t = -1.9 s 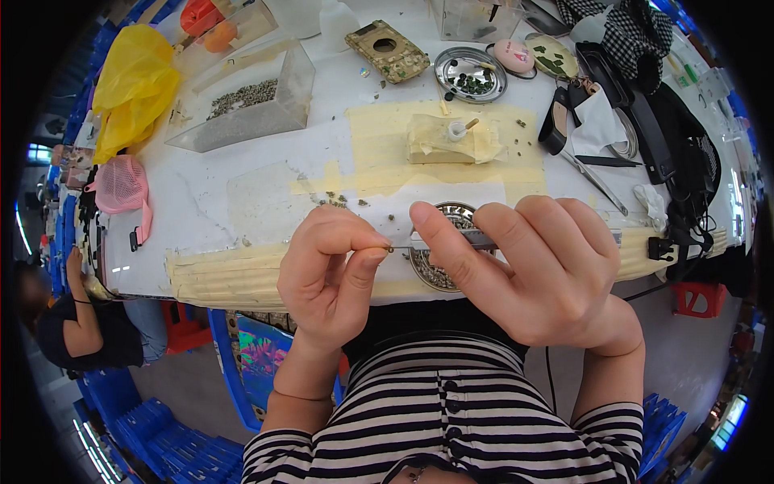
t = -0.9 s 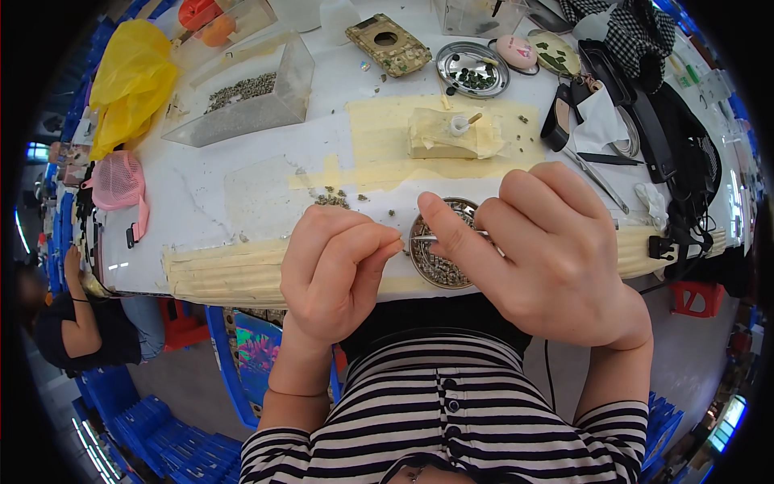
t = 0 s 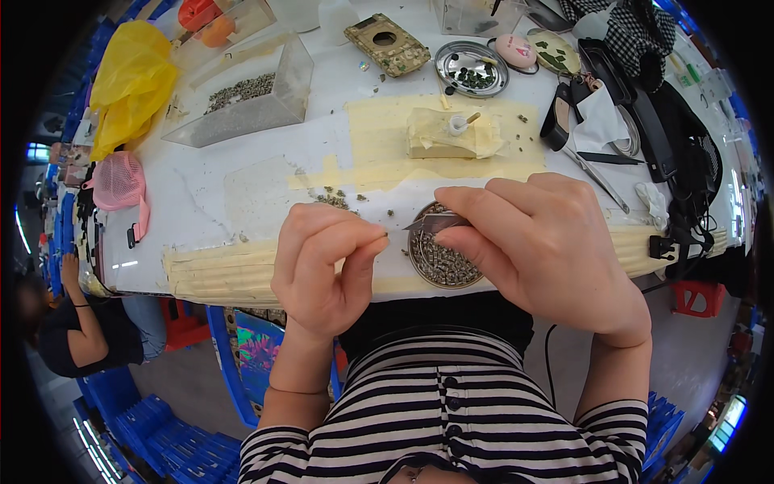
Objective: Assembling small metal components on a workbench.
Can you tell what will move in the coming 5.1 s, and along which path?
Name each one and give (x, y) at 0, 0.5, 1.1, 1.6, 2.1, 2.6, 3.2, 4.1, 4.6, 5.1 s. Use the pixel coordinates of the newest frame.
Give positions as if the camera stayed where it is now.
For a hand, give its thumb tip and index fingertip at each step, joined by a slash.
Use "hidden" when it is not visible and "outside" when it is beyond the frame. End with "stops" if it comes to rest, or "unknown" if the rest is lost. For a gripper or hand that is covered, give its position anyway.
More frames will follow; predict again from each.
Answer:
silver and black utility knife: (452, 221) (540, 196) (585, 203) (547, 238) (536, 241) (534, 240) (580, 201) (601, 203) stops
tiny olive metal component: (387, 236) (396, 240) (429, 242) (448, 245) (446, 248) (443, 253) (426, 241) (545, 209) (554, 196) (570, 191)
left hand: (385, 230)/(372, 229) (377, 235)/(394, 234) (418, 243)/(419, 238) (433, 233)/(441, 245) (434, 235)/(439, 247) (436, 243)/(435, 243) (424, 241)/(413, 233) (502, 220)/(497, 216) (493, 220)/(494, 215) (517, 216)/(528, 196)
right hand: (459, 241)/(460, 203) (537, 202)/(532, 179) (579, 207)/(578, 184) (510, 256)/(508, 221) (510, 259)/(493, 222) (499, 252)/(492, 214) (551, 198)/(557, 197) (543, 215)/(561, 204) (560, 205)/(565, 192) (577, 198)/(585, 190)

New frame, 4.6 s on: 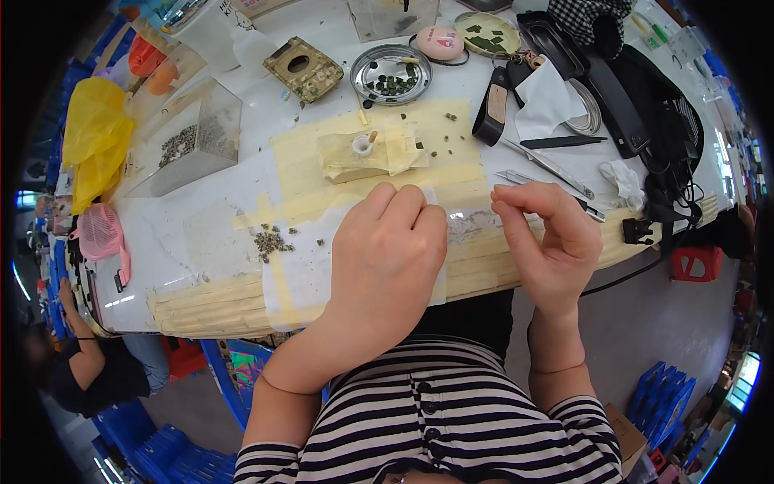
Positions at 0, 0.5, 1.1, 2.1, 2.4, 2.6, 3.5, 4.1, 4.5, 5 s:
tiny olive metal component: (492, 197) (512, 188) (475, 226) (363, 238) (369, 241) (380, 240) (381, 248) (381, 253) (375, 251) (371, 245)
small olive metal assembly piece: hidden hidden (469, 222) (360, 237) (365, 242) (373, 242) (378, 253) (380, 255) (375, 253) (373, 251)
left hand: (431, 231)/(430, 227) (457, 223)/(465, 201) (446, 234)/(446, 223) (361, 253)/(353, 233) (362, 250)/(349, 230) (365, 254)/(352, 235) (372, 267)/(371, 241) (370, 266)/(364, 246) (363, 266)/(364, 243) (363, 268)/(367, 243)
right hand: (502, 205)/(503, 191) (521, 195)/(529, 184) (480, 230)/(486, 218) (388, 248)/(373, 235) (381, 245)/(375, 230) (390, 243)/(391, 231) (382, 257)/(382, 253) (388, 251)/(383, 243) (377, 250)/(374, 241) (378, 250)/(375, 236)

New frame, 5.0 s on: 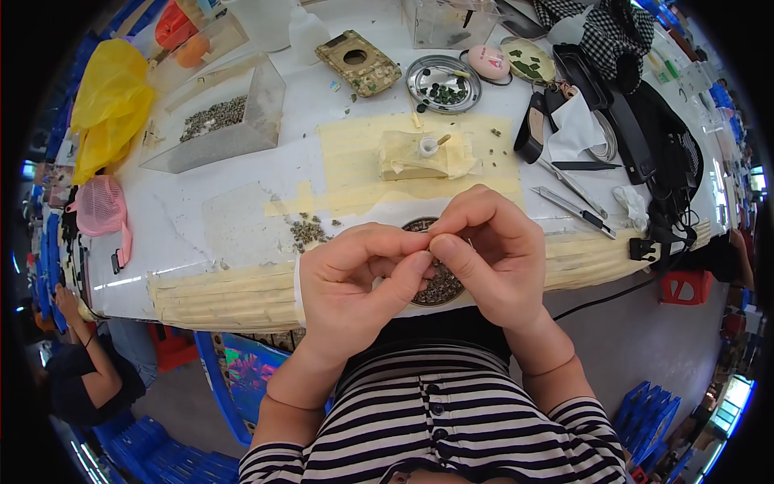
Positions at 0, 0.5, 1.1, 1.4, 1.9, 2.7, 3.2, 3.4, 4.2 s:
tiny olive metal component: (431, 242) (436, 237) (438, 238) (454, 241) (493, 152) (458, 217) (439, 224) stops
small olive metal assembly piece: (429, 248) (432, 243) (434, 245) (418, 258) (378, 231) (429, 206) (431, 208) (431, 209) (424, 215)
left hand: (418, 264)/(424, 239) (419, 258)/(426, 233) (420, 262)/(429, 236) (408, 270)/(412, 249) (368, 239)/(372, 218) (416, 221)/(422, 198) (417, 226)/(421, 199) (418, 228)/(420, 198) (414, 237)/(414, 205)
right hand: (437, 247)/(436, 233) (441, 241)/(441, 224) (441, 243)/(446, 228) (458, 244)/(463, 230) (506, 159)/(514, 157) (463, 224)/(468, 214) (444, 229)/(452, 217) stops

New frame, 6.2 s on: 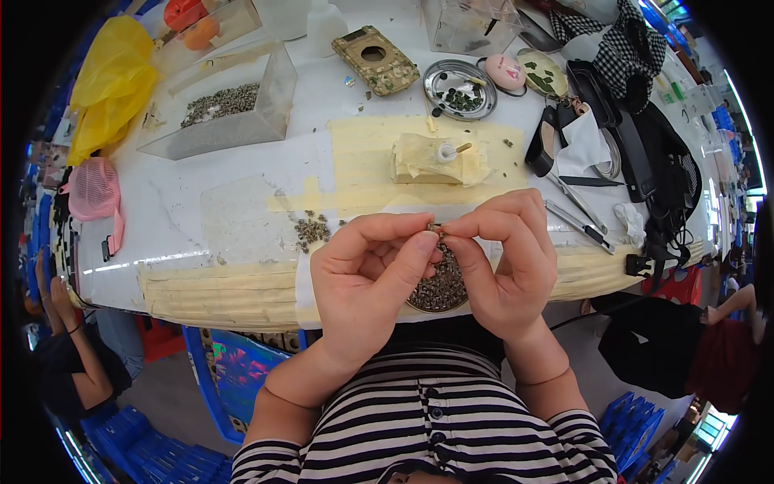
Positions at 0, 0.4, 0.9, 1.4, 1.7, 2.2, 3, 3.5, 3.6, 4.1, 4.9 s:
small olive metal assembly piece: (434, 226) (436, 226) (432, 224) (408, 206) (407, 206) (408, 207) (415, 212) (404, 210) (403, 209) (413, 210) (412, 208)
thin glue applicator needle with tan handle: (462, 148) (462, 148) (462, 148) (462, 148) (461, 147) (485, 151) (461, 218) (472, 149) (478, 190) (455, 218) (455, 215)
left hand: (423, 244)/(422, 217) (425, 246)/(423, 219) (420, 241)/(417, 214) (399, 222)/(399, 198) (397, 222)/(397, 198) (399, 220)/(400, 199) (408, 227)/(405, 205) (399, 225)/(397, 202) (397, 227)/(394, 202) (403, 224)/(402, 204) (403, 222)/(403, 202)

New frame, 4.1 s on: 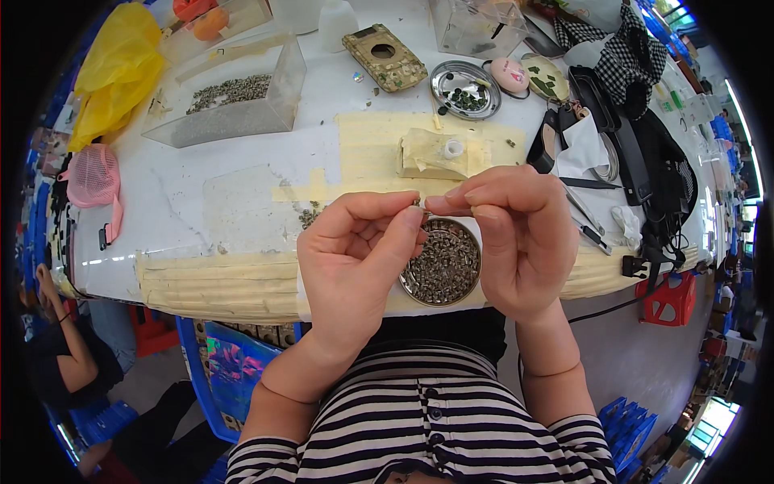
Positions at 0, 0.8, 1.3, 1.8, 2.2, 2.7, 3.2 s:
small olive metal assembly piece: (420, 202) (419, 200) (419, 201) (415, 197) (411, 193) stops
thin glue applicator needle with tan handle: (463, 208) (464, 206) (466, 204) (502, 173) (489, 144) (490, 159) (494, 168)
right hand: (459, 206)/(472, 196) (459, 201)/(474, 194) (460, 200)/(475, 193) (507, 167)/(513, 165) (493, 143)/(507, 146) (496, 149)/(513, 157) (500, 154)/(510, 165)

